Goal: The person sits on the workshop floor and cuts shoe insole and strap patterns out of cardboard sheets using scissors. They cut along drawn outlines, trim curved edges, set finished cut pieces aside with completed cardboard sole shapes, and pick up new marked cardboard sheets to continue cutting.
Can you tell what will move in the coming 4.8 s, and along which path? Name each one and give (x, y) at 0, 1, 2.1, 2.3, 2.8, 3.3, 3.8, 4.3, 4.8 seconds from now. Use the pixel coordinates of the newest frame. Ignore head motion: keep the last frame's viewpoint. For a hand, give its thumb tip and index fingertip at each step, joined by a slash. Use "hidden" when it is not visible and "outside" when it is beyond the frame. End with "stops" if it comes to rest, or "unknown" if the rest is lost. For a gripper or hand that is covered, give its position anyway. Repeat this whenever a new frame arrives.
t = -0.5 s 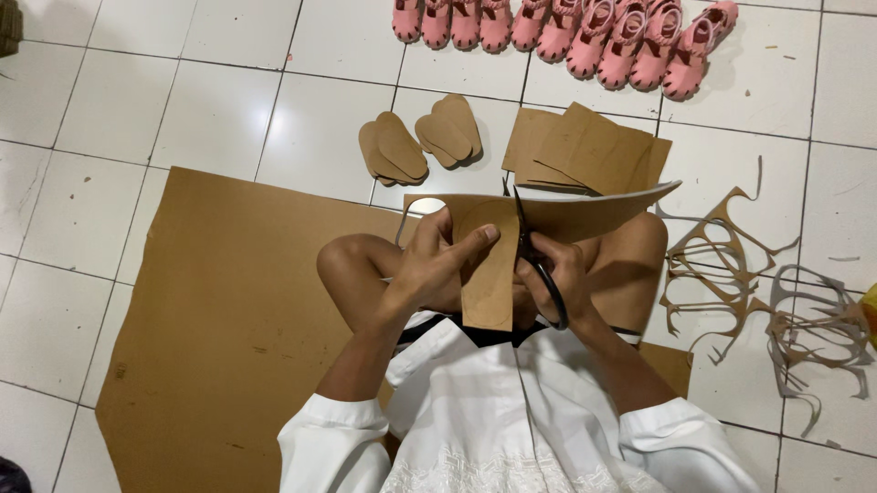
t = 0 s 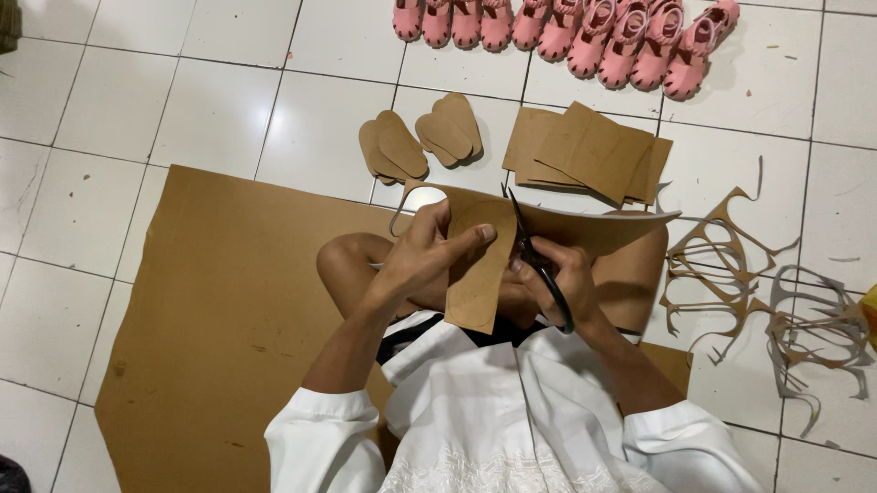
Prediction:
black scissors: (529, 253) (508, 218) (513, 216) (514, 218) (516, 223) (508, 221) (512, 223) (516, 224) (518, 230)
cardboard piece with insole outline: (478, 257) (443, 191) (440, 198) (439, 198) (438, 192) stops
left hand: (489, 232)/(482, 230) (464, 190)/(474, 188) (465, 199)/(443, 158) (464, 199)/(446, 158) (462, 198)/(451, 155) (463, 191)/(465, 180) (461, 197)/(463, 186) (475, 198)/(478, 190) (473, 203)/(474, 191)
right hand: (517, 263)/(516, 258) (489, 224)/(489, 227) (494, 222)/(503, 237) (495, 224)/(505, 234) (496, 230)/(500, 228) (494, 222)/(492, 220) (494, 230)/(493, 228) (497, 234)/(501, 235) (501, 240)/(503, 236)

